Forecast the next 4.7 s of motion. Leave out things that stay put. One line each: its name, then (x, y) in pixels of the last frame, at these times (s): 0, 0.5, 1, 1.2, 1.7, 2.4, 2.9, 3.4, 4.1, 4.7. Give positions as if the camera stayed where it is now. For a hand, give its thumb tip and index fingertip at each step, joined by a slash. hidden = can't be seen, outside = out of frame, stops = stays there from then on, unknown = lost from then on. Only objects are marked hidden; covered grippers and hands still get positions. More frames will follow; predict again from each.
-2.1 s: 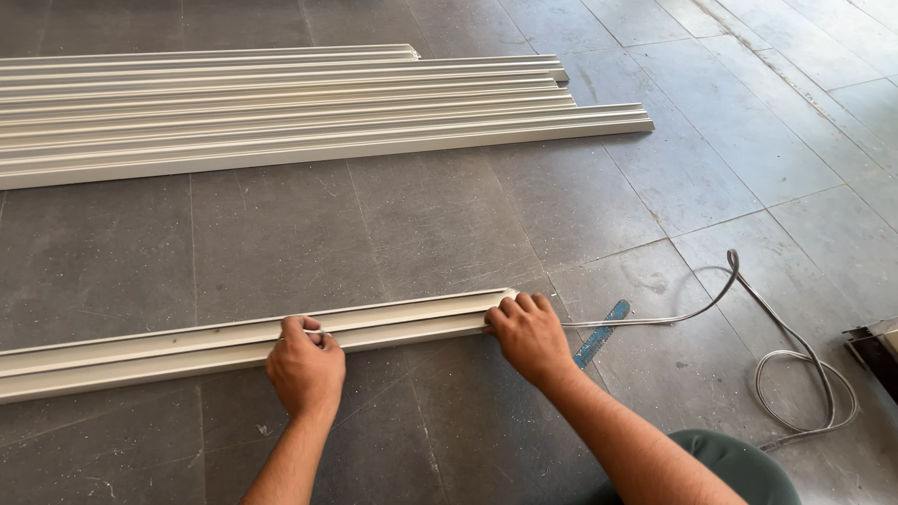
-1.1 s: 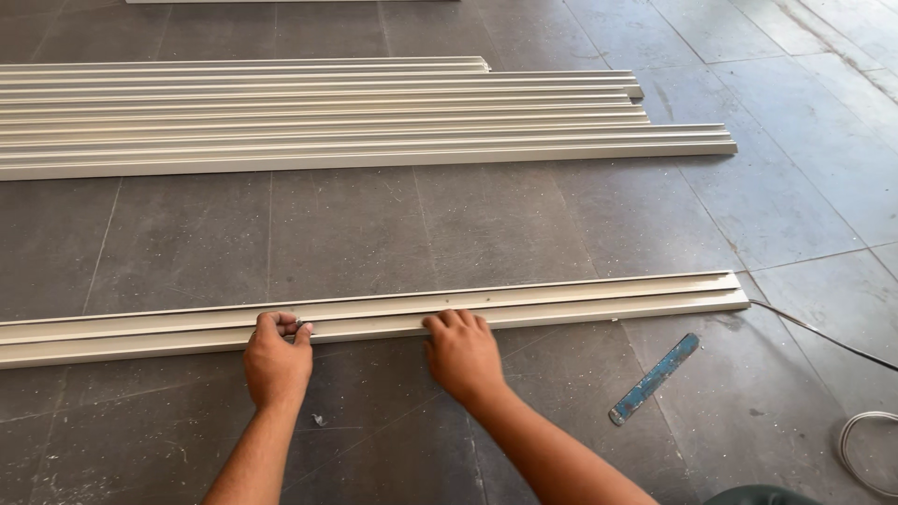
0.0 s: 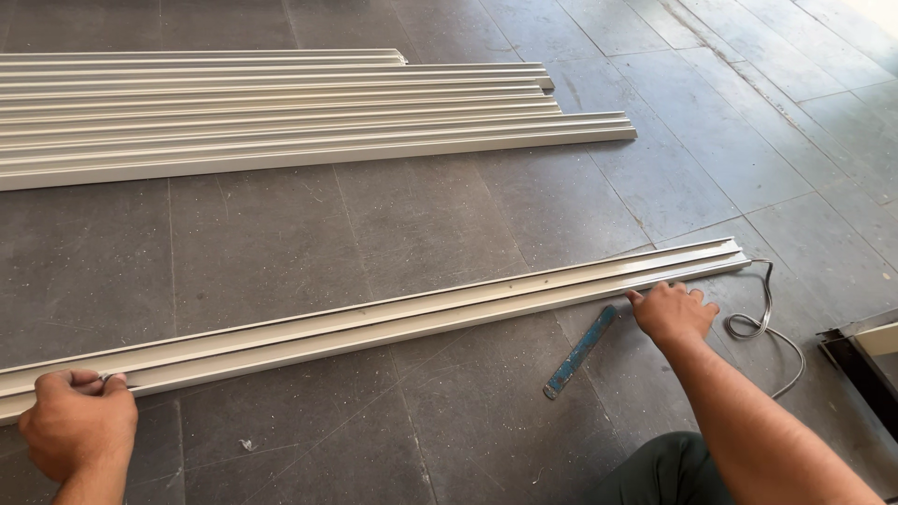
long white channel profile: (386, 320) (344, 328) (297, 337) (319, 322) (369, 318) (400, 315) (358, 324) (289, 335) (233, 340) (290, 342)
thin gray weatherstrip: (768, 302) (746, 293) (109, 382) (109, 377) (370, 330) (393, 328) (204, 372) (158, 377) (176, 365) (148, 381)
left hand: (112, 389)/(89, 395) (111, 384)/(83, 390) (96, 385)/(60, 375) (103, 371)/(83, 365) (346, 343)/(343, 340) (365, 326)/(346, 336) (153, 381)/(128, 391) (107, 383)/(80, 398) (130, 365)/(119, 372) (106, 380)/(94, 388)
right hand: (618, 292)/(650, 293) (320, 352)/(316, 324) (349, 348)/(339, 336) (466, 318)/(456, 309) (429, 327)/(429, 317) (417, 328)/(421, 321) (433, 326)/(436, 322) (563, 291)/(567, 284) (241, 358)/(248, 353) (314, 356)/(327, 350)

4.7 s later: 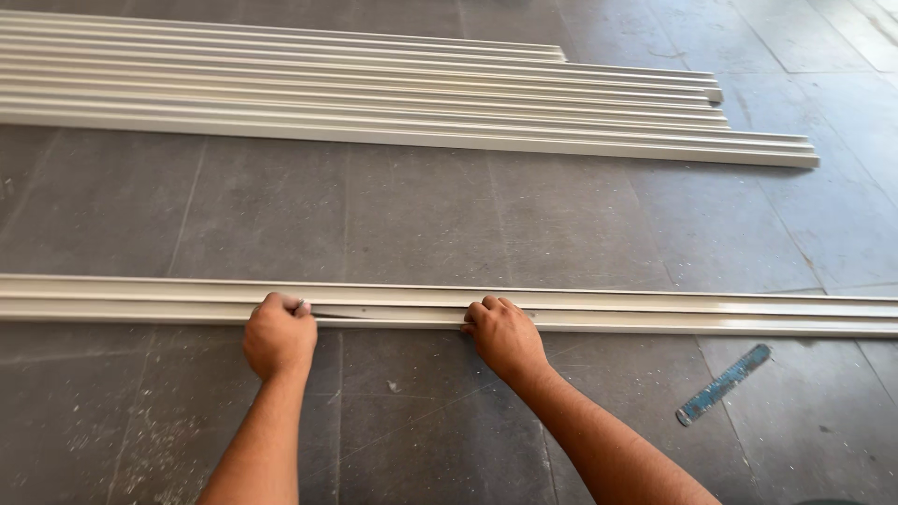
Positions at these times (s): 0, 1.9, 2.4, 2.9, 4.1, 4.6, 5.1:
long white channel profile: (449, 307) hidden hidden (628, 314) (395, 312) (385, 310) (398, 297)
thin gray weatherstrip: (330, 314) outside (877, 363) (720, 384) (278, 320) (273, 306) (313, 306)
right hand: (469, 325)/(479, 323) (854, 330)/(887, 337) (707, 347)/(775, 329) (540, 391)/(559, 350) (418, 346)/(419, 286) (412, 337)/(409, 286) (439, 326)/(435, 274)

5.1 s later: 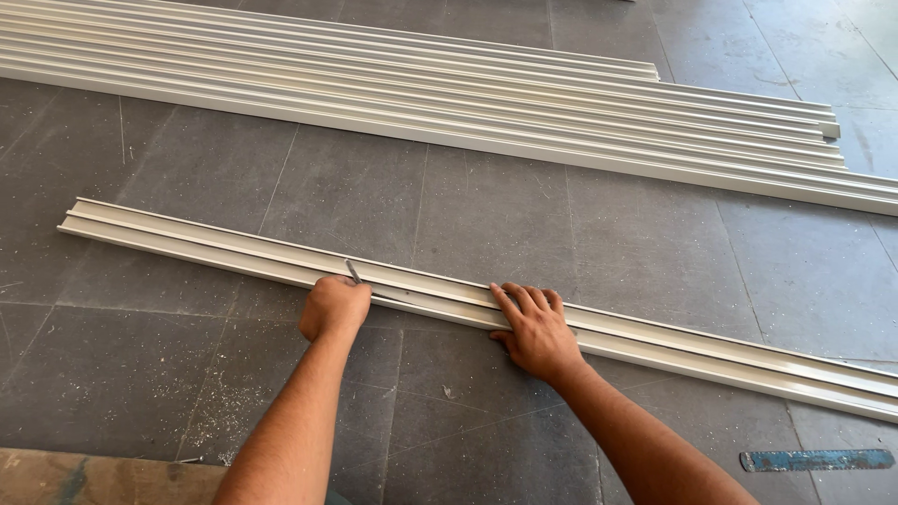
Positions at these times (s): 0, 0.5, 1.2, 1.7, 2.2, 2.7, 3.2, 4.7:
long white channel profile: (456, 299) (547, 308) (551, 313) (529, 304) (513, 299) (541, 285) (433, 287) (537, 328)
thin gray weatherstrip: (376, 293) (349, 289) (233, 277) (230, 279) (230, 279) (230, 279) hidden (783, 392)
left hand: (362, 292)/(355, 291) (349, 288)/(338, 293) (224, 285)/(214, 291) (345, 295)/(344, 282) (249, 300)/(253, 291) (108, 422)/(95, 396) (372, 334)/(359, 290) (384, 311)/(384, 299)
right hand: (492, 334)/(495, 282) (681, 352)/(678, 301) (734, 357)/(729, 306) (540, 329)/(556, 279) (494, 325)/(506, 272) (677, 321)/(663, 271) (425, 316)/(429, 257) (703, 384)/(709, 355)

